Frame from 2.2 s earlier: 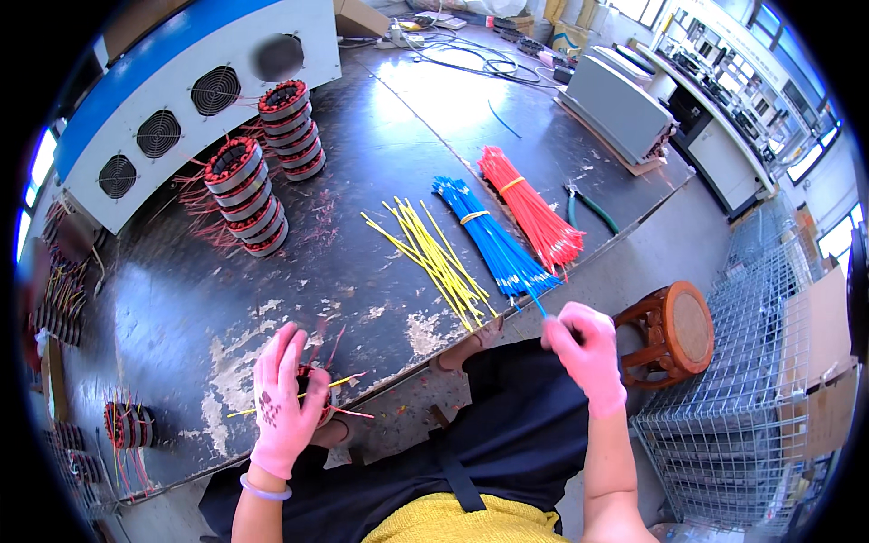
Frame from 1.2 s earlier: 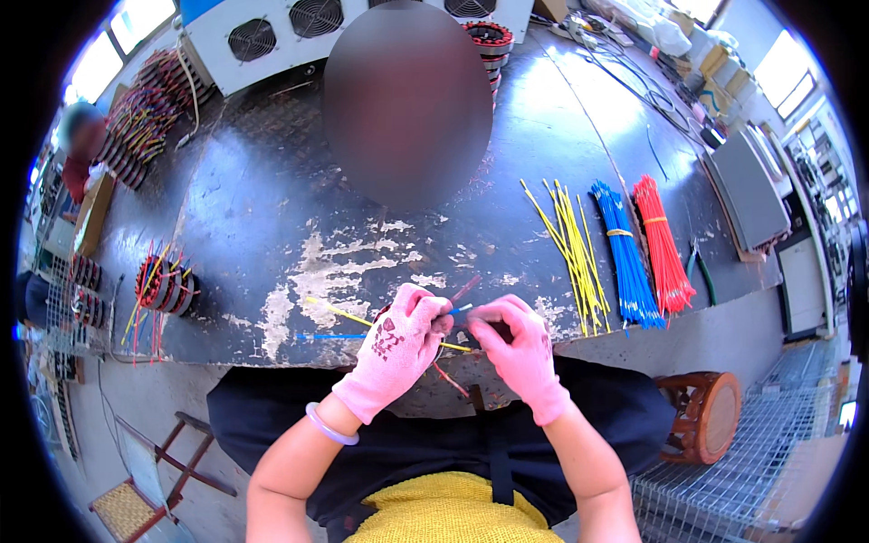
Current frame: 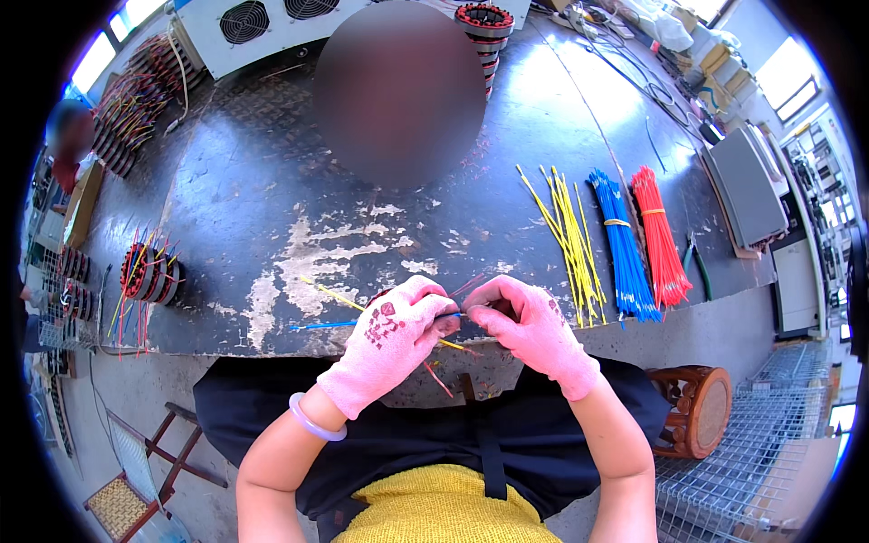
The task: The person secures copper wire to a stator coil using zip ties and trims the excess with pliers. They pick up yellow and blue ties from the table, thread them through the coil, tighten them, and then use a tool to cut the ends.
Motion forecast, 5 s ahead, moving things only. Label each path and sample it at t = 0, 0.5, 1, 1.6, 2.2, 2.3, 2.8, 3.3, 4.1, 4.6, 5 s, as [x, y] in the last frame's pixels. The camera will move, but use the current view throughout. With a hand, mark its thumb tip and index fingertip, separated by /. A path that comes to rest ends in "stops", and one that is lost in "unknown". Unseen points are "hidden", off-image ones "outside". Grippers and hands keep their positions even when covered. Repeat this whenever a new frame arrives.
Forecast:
left hand: [450, 327]/[450, 310] [456, 332]/[454, 311] [452, 336]/[455, 323] stops
right hand: [475, 314]/[471, 308] [475, 315]/[471, 308] [480, 333]/[489, 293] [481, 335]/[472, 312] [477, 336]/[475, 317] [473, 332]/[474, 315] [475, 337]/[476, 313] [478, 339]/[480, 324] [487, 340]/[493, 323] [483, 342]/[499, 326] [474, 331]/[468, 345]

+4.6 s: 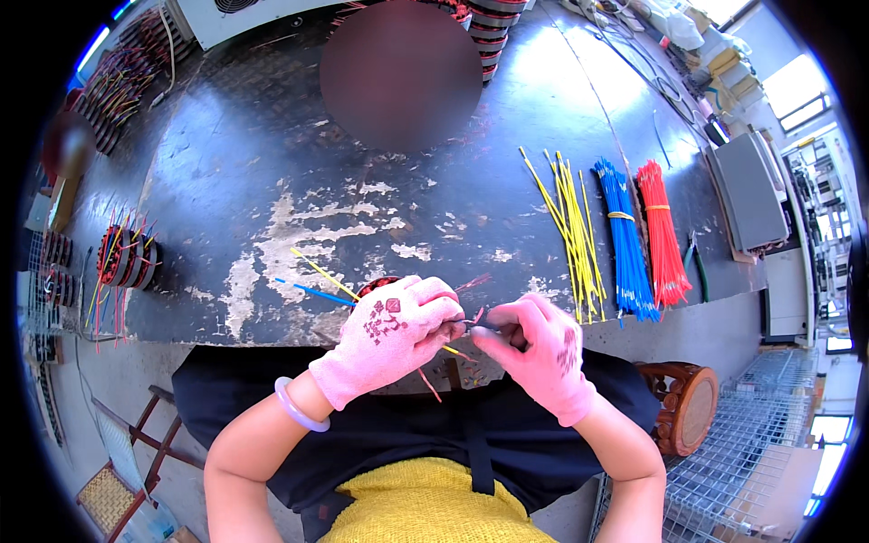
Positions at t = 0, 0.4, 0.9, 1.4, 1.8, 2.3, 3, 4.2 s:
stator coil with red windings: [386, 300] [383, 301] [384, 299] [384, 300] [397, 321] [384, 316] [430, 330] [381, 308]
blue tie wire: [354, 304] [352, 305] [352, 303] [354, 303] [408, 312] [411, 298] [447, 323] [331, 288]
red tie wire: hidden hidden hidden hidden hidden hidden [700, 298] [349, 303]
left hand: [445, 331]/[451, 320] [441, 328]/[450, 319] [446, 328]/[449, 321] [450, 329]/[452, 315] [400, 303]/[419, 284] [385, 290]/[401, 266] [450, 315]/[459, 260] [414, 296]/[426, 282]
right hand: [477, 336]/[495, 319] [468, 323]/[460, 337] [469, 346]/[470, 337] [483, 335]/[464, 307] [475, 330]/[439, 309] [536, 300]/[545, 280] [673, 365]/[671, 367] [457, 315]/[461, 303]

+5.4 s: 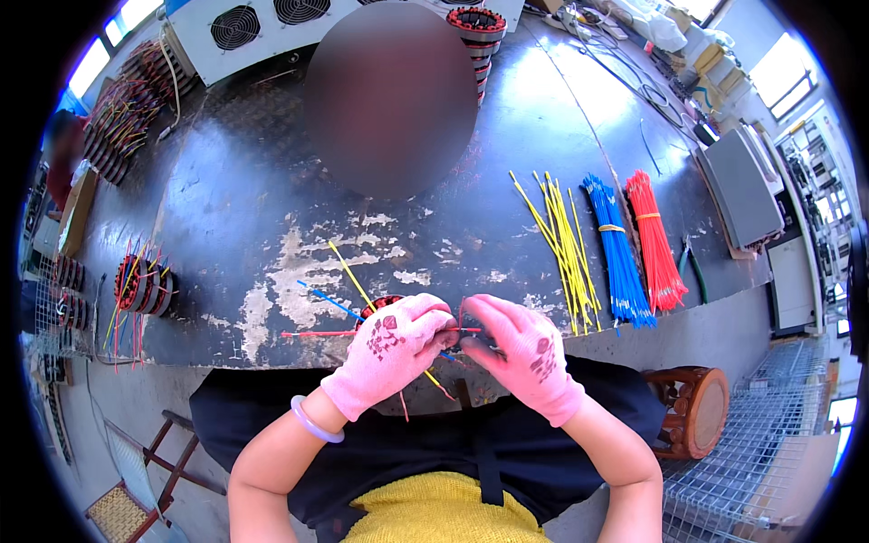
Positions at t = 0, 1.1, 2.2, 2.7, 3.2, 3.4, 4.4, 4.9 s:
blue tie wire: [356, 316] [358, 314] [362, 314] [365, 315] [363, 316] [366, 315] [358, 316] [403, 328]
red tie wire: [367, 334] [364, 332] [362, 331] [366, 332] [364, 332] [365, 330] [357, 332] [391, 319]
left hand: [446, 336]/[447, 324] [448, 342]/[448, 332] [445, 343]/[451, 337] [444, 342]/[451, 338] [446, 349]/[451, 340] [445, 345]/[453, 338] [447, 343]/[446, 334] [377, 382]/[396, 302]
right hand: [468, 341]/[468, 299] [469, 340]/[478, 313] [470, 330]/[460, 353] [466, 347]/[481, 334] [485, 355]/[495, 325] [469, 345]/[474, 323] [470, 350]/[453, 322] [454, 326]/[435, 316]

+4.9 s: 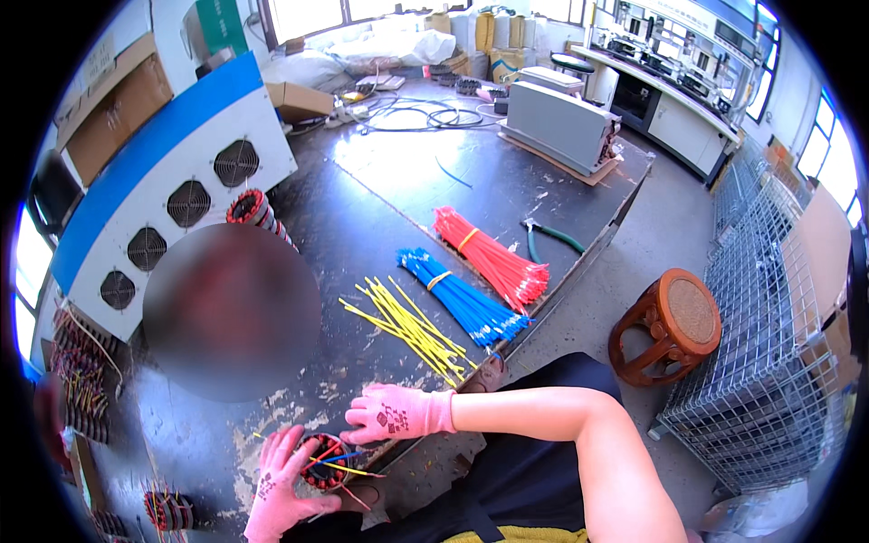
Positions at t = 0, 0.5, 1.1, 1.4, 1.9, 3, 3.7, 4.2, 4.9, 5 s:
stator coil with red windings: [322, 462] [326, 464] [278, 479] [282, 460] stops
blue tie wire: [330, 459] [337, 454] [284, 470] [290, 455] [291, 454] [288, 449] [280, 449] stops
red tie wire: [318, 457] [328, 448] [276, 464] [282, 455] [280, 454] [280, 460] [276, 476] stops
green-handled cutting pliers: [543, 235] [534, 235] [480, 264] [368, 442] [350, 445] [339, 443] [350, 448] [342, 447] stops
left hand: [338, 504]/[313, 445] [351, 494]/[317, 438] [309, 500]/[266, 460] [307, 486]/[276, 436] [306, 491]/[277, 436] [308, 485]/[270, 438] [303, 492]/[263, 438] stops
right hand: [366, 437]/[346, 439] [514, 258]/[549, 241] [504, 263]/[470, 277] [373, 440]/[371, 454] [346, 440]/[359, 459] [336, 435]/[354, 455] [348, 443]/[359, 462] [337, 440]/[355, 460] [334, 438]/[354, 457] [334, 436]/[350, 453]

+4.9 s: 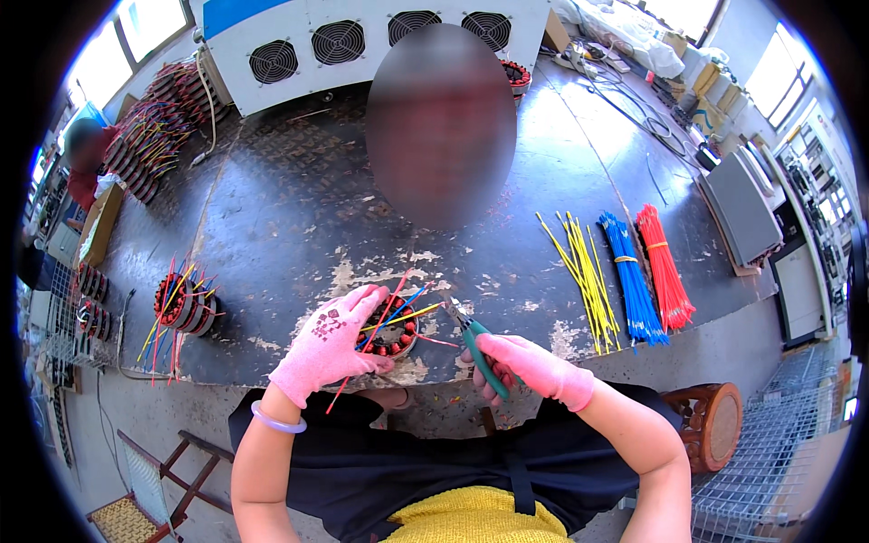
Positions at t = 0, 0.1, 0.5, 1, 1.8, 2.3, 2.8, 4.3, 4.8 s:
stator coil with red windings: [388, 327] [387, 327] [377, 326] [378, 326] [359, 328] [347, 330] [339, 331] [165, 287] [172, 286]
blue tie wire: [396, 311] [395, 311] [370, 322] [372, 322] [350, 333] [338, 326] [336, 317] [165, 274] [170, 274]
red tie wire: [375, 334] [374, 334] [369, 349] [368, 349] [350, 350] [339, 349] [328, 347] [158, 288] [162, 286]
green-handled cutting pliers: [475, 342] [477, 342] [474, 351] [470, 338] [645, 257] [697, 284] stops
left hand: [386, 367]/[382, 290] [386, 366]/[379, 289] [398, 358]/[351, 293] [397, 360]/[356, 293] [369, 359]/[335, 290] [370, 359]/[325, 291] [359, 363]/[316, 297] [180, 314]/[156, 261] [192, 323]/[158, 260]
right hand: [479, 335]/[466, 362] [477, 332]/[462, 355] [476, 336]/[463, 369] [464, 330]/[460, 354] [628, 279]/[653, 254] [667, 267]/[670, 249] [443, 298]/[424, 263] unknown

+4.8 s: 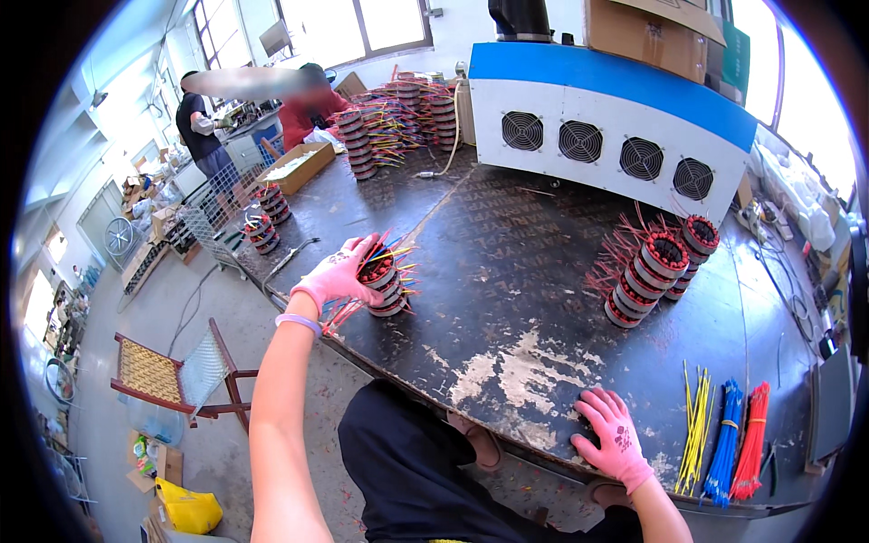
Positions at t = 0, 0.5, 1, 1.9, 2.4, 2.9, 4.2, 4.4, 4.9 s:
stator coil with red windings: [375, 263] [375, 263] [373, 266] [376, 261] [369, 265] [371, 258] [387, 269] stops
red tie wire: [367, 258] [369, 252] [370, 252] [359, 265] [354, 272] [368, 253] hidden hidden hidden
stator coil with red windings: [664, 255] [664, 255] [664, 255] [665, 252] [665, 294] [598, 415] [588, 405] [592, 419] [594, 433]
left hand: [377, 301]/[371, 235] [376, 301]/[373, 230] [373, 301]/[376, 232] [377, 298]/[371, 234] [354, 244]/[350, 219] [384, 282]/[368, 232] [567, 427]/[595, 413] [565, 442]/[593, 434] [576, 466]/[608, 448]
right hand: [575, 440]/[580, 405] [573, 438]/[579, 403] [574, 439]/[580, 404] [664, 294]/[681, 252] [658, 341]/[668, 311] [589, 443]/[602, 412] [692, 482]/[652, 497] [681, 474]/[654, 485] [692, 524]/[687, 531]

